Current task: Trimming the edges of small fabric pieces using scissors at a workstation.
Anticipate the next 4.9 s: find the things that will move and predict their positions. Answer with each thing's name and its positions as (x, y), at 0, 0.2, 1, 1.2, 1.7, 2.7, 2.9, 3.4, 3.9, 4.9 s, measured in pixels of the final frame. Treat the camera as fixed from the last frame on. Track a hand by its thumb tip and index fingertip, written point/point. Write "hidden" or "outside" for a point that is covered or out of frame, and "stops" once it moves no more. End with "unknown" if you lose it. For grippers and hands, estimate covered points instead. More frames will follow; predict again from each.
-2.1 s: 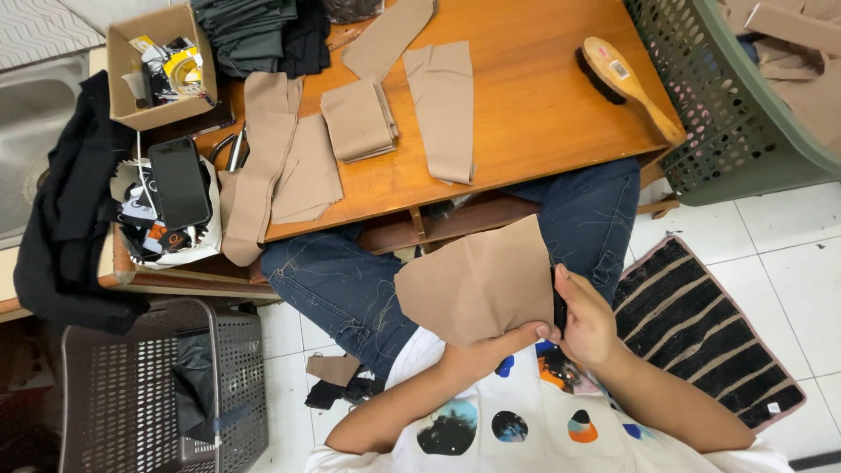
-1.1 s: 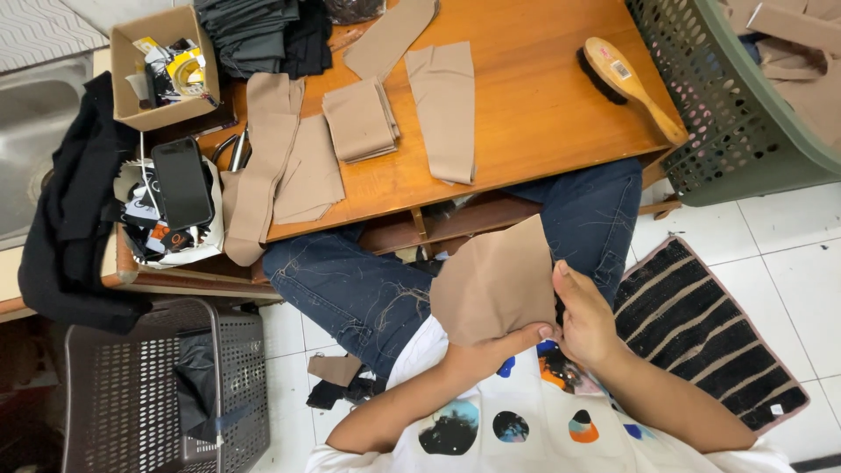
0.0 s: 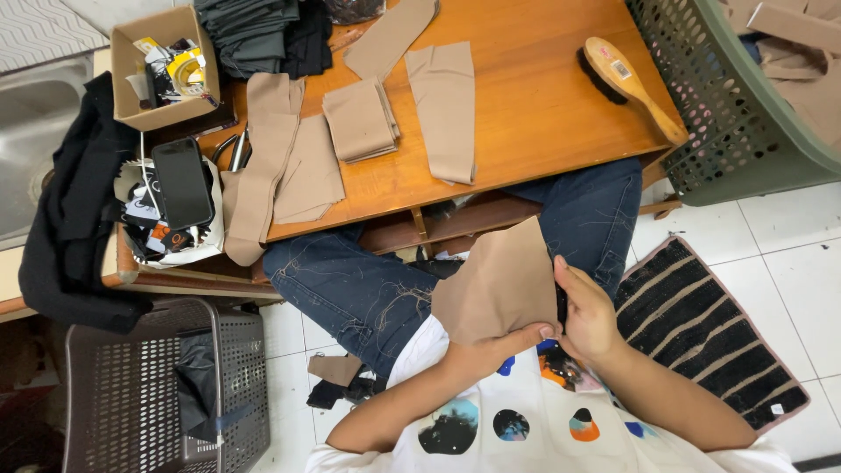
tan fabric piece: (501, 285) (502, 286) (501, 286) (501, 287) (496, 284) (485, 336) (488, 330) stops
black thread snips: (561, 300) (562, 301) (563, 301) (562, 302) (559, 282) (534, 320) (538, 307) (537, 318) (537, 322) (533, 325)
left hand: (555, 330)/(542, 283) (552, 327)/(536, 276) (561, 338)/(548, 294) (565, 338)/(550, 296) (570, 329)/(554, 276) (502, 299)/(494, 301) (479, 288)/(479, 293) (501, 301)/(499, 306) (502, 296)/(499, 297) (497, 295)/(497, 300)
right hand: (558, 266)/(526, 272) (556, 265)/(526, 270) (556, 266)/(532, 271) (555, 265)/(532, 269) (549, 261)/(532, 267) (499, 329)/(510, 334) (508, 308)/(512, 321) (524, 288)/(507, 302) (526, 295)/(502, 292) (535, 285)/(505, 288)

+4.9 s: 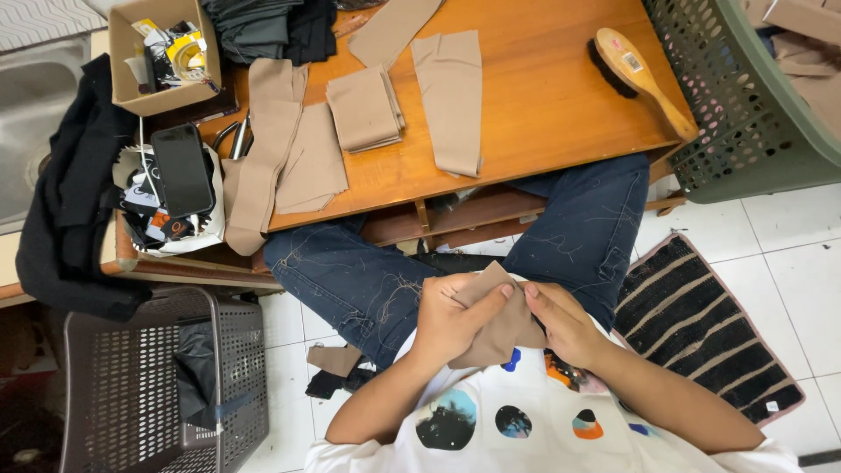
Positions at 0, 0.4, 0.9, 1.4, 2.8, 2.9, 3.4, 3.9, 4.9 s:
tan fabric piece: (497, 322) (496, 321) (498, 323) (498, 323) (482, 285) (483, 290) (465, 295) (467, 274) (497, 278)
black thread snips: (537, 321) (537, 321) (540, 320) (539, 321) (573, 258) (569, 264) (550, 274) (560, 270) (579, 254)
left hand: (502, 290)/(501, 295) (503, 289)/(501, 290) (505, 289)/(504, 291) (507, 288)/(503, 299) (467, 286)/(474, 257) (466, 291)/(481, 234) (426, 262)/(436, 202) (446, 256)/(473, 254) (463, 257)/(494, 257)
right hand: (541, 280)/(509, 283) (545, 276)/(511, 281) (550, 271)/(512, 281) (557, 266)/(515, 281) (578, 259)/(542, 245) (540, 287)/(534, 253) (557, 283)/(517, 270) (514, 279)/(527, 264) (543, 248)/(547, 248)

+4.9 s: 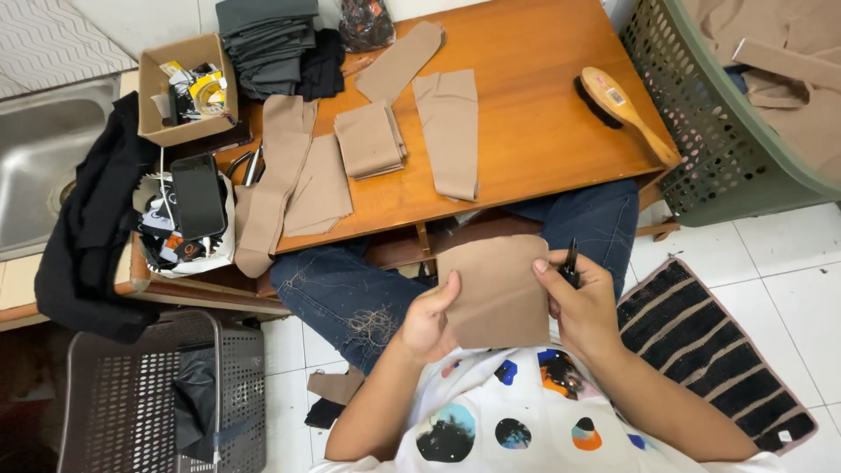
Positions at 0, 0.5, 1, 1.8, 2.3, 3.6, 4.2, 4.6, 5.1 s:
tan fabric piece: (494, 292) (507, 282) (488, 282) (474, 288) (475, 287) (453, 289) (459, 292) stops
black thread snips: (570, 268) (588, 274) (577, 298) (553, 304) (557, 308) (557, 308) (554, 321) (539, 319) (539, 327)
left hand: (462, 272)/(491, 271) (495, 306)/(506, 270) (478, 301)/(477, 253) (494, 280)/(469, 257) (470, 291)/(469, 272) (466, 294)/(486, 279) (502, 324)/(489, 310) (503, 301)/(501, 306) (506, 302)/(498, 317)
right hand: (536, 263)/(541, 262) (579, 256)/(555, 243) (532, 297)/(544, 284) (523, 311)/(520, 294) (522, 315)/(522, 302) (514, 309)/(518, 305) (558, 303)/(532, 314) (545, 303)/(513, 323) (539, 305)/(530, 343)

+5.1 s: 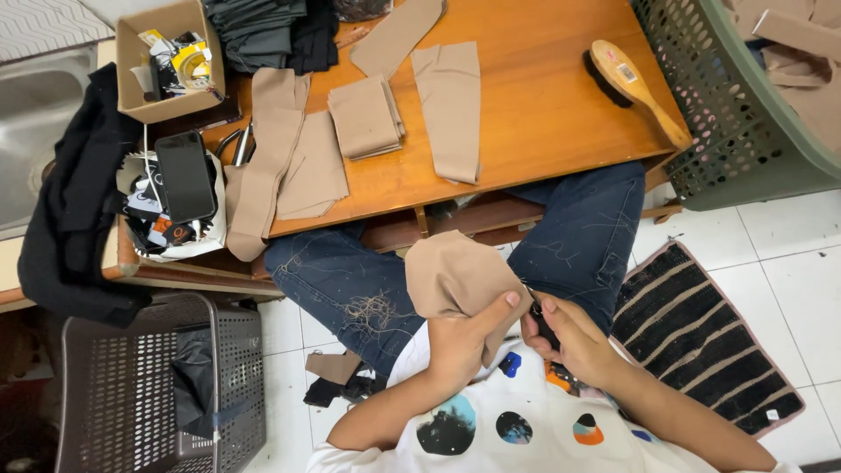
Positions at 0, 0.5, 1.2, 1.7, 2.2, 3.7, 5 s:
left hand: (510, 295)/(501, 310) (509, 295)/(498, 317) (509, 295)/(501, 296) (514, 308)/(487, 284) (514, 316)/(486, 290) (525, 311)/(497, 285) (534, 312)/(505, 282)

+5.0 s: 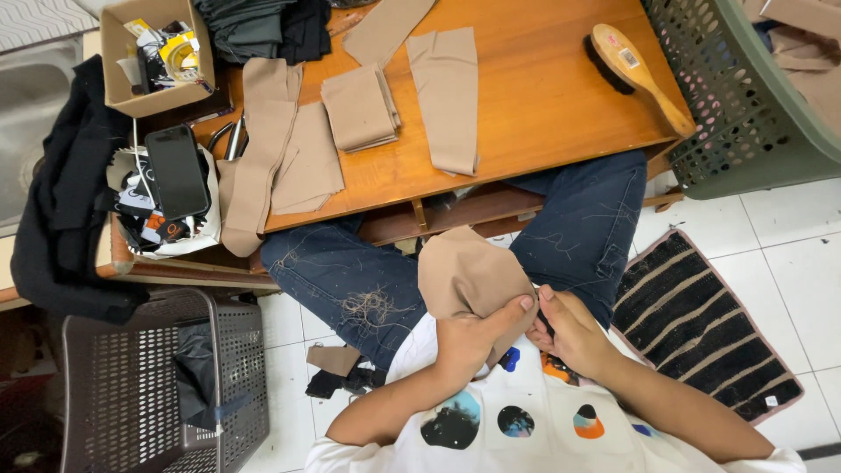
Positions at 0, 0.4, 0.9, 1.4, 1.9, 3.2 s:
left hand: (533, 308)/(503, 276) (525, 292)/(501, 263) (525, 301)/(498, 271) (522, 298)/(493, 266) (524, 297)/(500, 272) (537, 300)/(506, 274)

